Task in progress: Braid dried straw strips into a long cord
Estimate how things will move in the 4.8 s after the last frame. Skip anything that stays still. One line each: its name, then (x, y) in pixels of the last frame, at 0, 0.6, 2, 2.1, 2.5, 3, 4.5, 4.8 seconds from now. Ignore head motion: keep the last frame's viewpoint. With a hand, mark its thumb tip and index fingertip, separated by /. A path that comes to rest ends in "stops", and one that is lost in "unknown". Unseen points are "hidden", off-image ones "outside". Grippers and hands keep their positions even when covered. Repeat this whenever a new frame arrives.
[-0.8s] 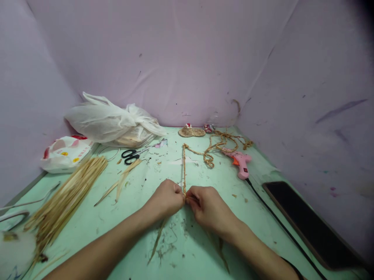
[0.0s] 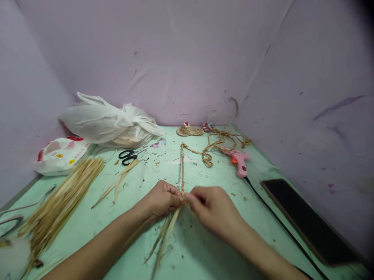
left hand: (183, 204)/(181, 206) (179, 205)/(178, 209) (181, 206)/(179, 210) (181, 206)/(179, 210) (180, 206)/(179, 209) (180, 206)/(180, 209) (183, 203)/(180, 214) (183, 207)/(181, 213)
right hand: (187, 199)/(191, 211) (183, 201)/(187, 205) (182, 203)/(182, 204) (184, 203)/(182, 204) (190, 204)/(190, 207) (182, 227)/(180, 230) (180, 203)/(184, 205) (180, 208)/(183, 206)

